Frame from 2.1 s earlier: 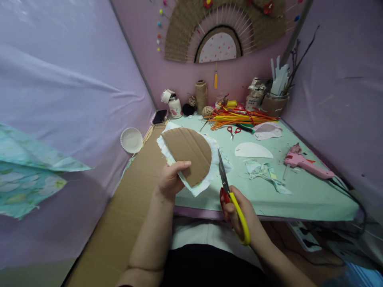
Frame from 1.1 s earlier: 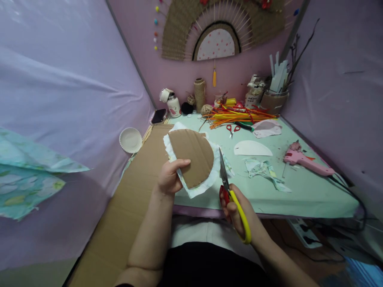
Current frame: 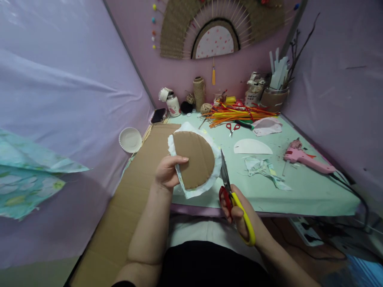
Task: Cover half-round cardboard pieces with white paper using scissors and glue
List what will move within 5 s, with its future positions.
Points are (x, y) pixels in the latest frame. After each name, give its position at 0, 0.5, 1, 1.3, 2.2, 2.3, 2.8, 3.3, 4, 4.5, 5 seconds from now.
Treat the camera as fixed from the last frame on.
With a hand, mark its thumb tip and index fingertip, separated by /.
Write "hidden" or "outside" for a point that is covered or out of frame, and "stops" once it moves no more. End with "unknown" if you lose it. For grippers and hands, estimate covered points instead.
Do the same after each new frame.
large half-round cardboard with white backing: (194, 159) (194, 161) (194, 160) (201, 155) (202, 157) (202, 157) (200, 158) (198, 161) (198, 165) stops
left hand: (188, 159)/(195, 145) (188, 161)/(195, 147) (188, 160)/(195, 147) (193, 156)/(201, 144) (194, 159)/(207, 149) (195, 159)/(207, 149) (191, 162)/(201, 154) (190, 164)/(200, 155) (192, 163)/(201, 159) (192, 165)/(199, 161) (195, 158)/(203, 157)

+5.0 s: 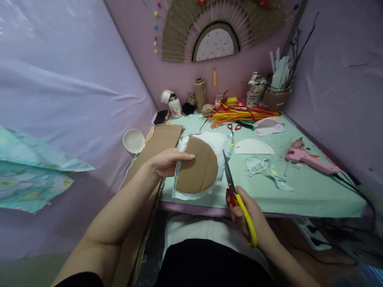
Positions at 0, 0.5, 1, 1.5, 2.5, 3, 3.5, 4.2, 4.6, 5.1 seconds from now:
large half-round cardboard with white backing: (197, 166) (195, 169) (194, 173) (192, 173) (189, 179) (187, 179) (186, 179) (184, 183) (186, 185) (184, 190)
large yellow and red handled scissors: (233, 191) (232, 193) (231, 194) (231, 195) (229, 198) stops
left hand: (194, 157)/(202, 157) (192, 163)/(199, 161) (192, 167)/(200, 165) (190, 167)/(197, 166) (188, 176)/(196, 175) (187, 175)/(196, 173) (189, 172)/(198, 168) (188, 178)/(197, 175) (193, 168)/(201, 168) (194, 175)/(204, 174)
right hand: (230, 205)/(231, 204) (234, 213)/(230, 204) (232, 213)/(228, 206) (222, 207)/(233, 207) (224, 219)/(228, 208) (223, 216)/(233, 211) (224, 219)/(233, 211) (221, 217)/(232, 212) (223, 216)/(233, 212) (227, 222)/(232, 212)

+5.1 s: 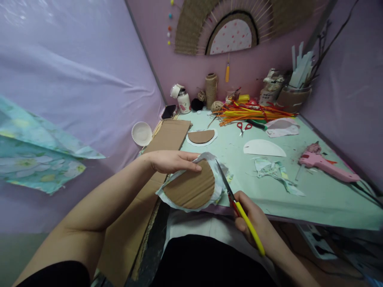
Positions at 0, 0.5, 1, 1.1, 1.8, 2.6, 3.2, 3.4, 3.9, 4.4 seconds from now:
large half-round cardboard with white backing: (191, 184) (189, 186) (187, 192) (186, 192) (185, 196) (184, 198) (182, 186) (183, 156) (190, 142) (207, 164)
large yellow and red handled scissors: (233, 199) (234, 200) (233, 202) (233, 202) (233, 203) (234, 204) (234, 190) (239, 157) (249, 146) (243, 139)
left hand: (203, 170)/(212, 171) (199, 170)/(209, 169) (199, 177)/(208, 178) (199, 177)/(208, 178) (199, 179)/(210, 180) (199, 183)/(212, 185) (199, 174)/(208, 178) (201, 141)/(212, 146) (208, 132)/(220, 135) (226, 153)/(233, 149)
right hand: (232, 220)/(237, 211) (233, 220)/(239, 212) (233, 224)/(236, 211) (232, 224)/(237, 211) (233, 224)/(240, 213) (235, 224)/(241, 213) (228, 204)/(243, 199) (228, 170)/(248, 168) (241, 156)/(255, 160) (227, 152)/(236, 150)

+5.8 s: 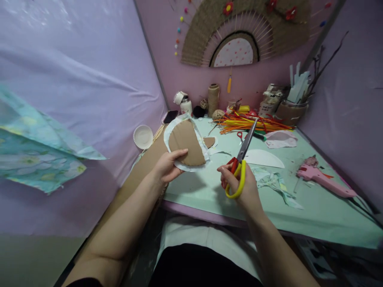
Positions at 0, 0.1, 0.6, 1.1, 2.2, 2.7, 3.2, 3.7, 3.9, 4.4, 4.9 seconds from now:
large half-round cardboard with white backing: (186, 143) (182, 141) (177, 135) (180, 139) (180, 140) (180, 141) (180, 141) (181, 143) (182, 143) (185, 145) (184, 145)
large yellow and red handled scissors: (239, 161) (232, 169) (218, 188) (218, 188) (219, 191) (220, 192) (221, 193) stops
left hand: (189, 150)/(191, 139) (183, 147)/(186, 136) (179, 143)/(183, 131) (182, 146)/(187, 134) (182, 148)/(187, 135) (182, 148)/(187, 137) (182, 148)/(187, 137) (184, 150)/(189, 138) (184, 151)/(190, 139) (186, 152)/(192, 142) (186, 153)/(192, 141)
right hand: (221, 168)/(226, 168) (219, 179)/(222, 175) (212, 206)/(216, 200) (217, 204)/(217, 202) (225, 212)/(218, 204) (223, 209)/(221, 207) (215, 205)/(224, 209) (219, 208)/(222, 209) stops

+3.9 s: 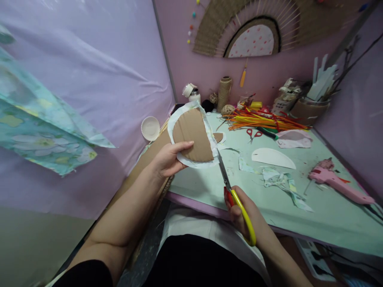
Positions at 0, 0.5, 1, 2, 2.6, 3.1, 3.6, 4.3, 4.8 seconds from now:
large half-round cardboard with white backing: (191, 136) (194, 137) (194, 138) (199, 146) (200, 148) (202, 150) (203, 151) (205, 156) (206, 157)
left hand: (194, 143)/(200, 132) (196, 145)/(202, 135) (196, 146)/(201, 134) (200, 153)/(205, 144) (201, 156)/(206, 147) (203, 159)/(208, 149) (204, 158)/(208, 150) (207, 164)/(212, 155) (203, 157)/(210, 156)

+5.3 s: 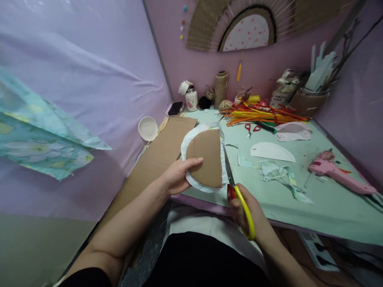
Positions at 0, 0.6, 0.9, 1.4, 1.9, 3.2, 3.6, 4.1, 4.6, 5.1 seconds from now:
large half-round cardboard with white backing: (205, 159) (206, 162) (207, 164) (210, 166) (210, 169) (213, 179) (214, 179) (215, 182) (216, 181) (214, 179)
large yellow and red handled scissors: (232, 186) (233, 186) (233, 185) (236, 185) (236, 185) (239, 185) (241, 185) (241, 183) (245, 183) (259, 172)
left hand: (204, 160)/(210, 157) (204, 159)/(210, 156) (206, 162)/(211, 158) (206, 164)/(213, 159) (207, 167)/(213, 161) (211, 175)/(218, 173) (213, 175)/(219, 174) (216, 178)/(220, 174) stops

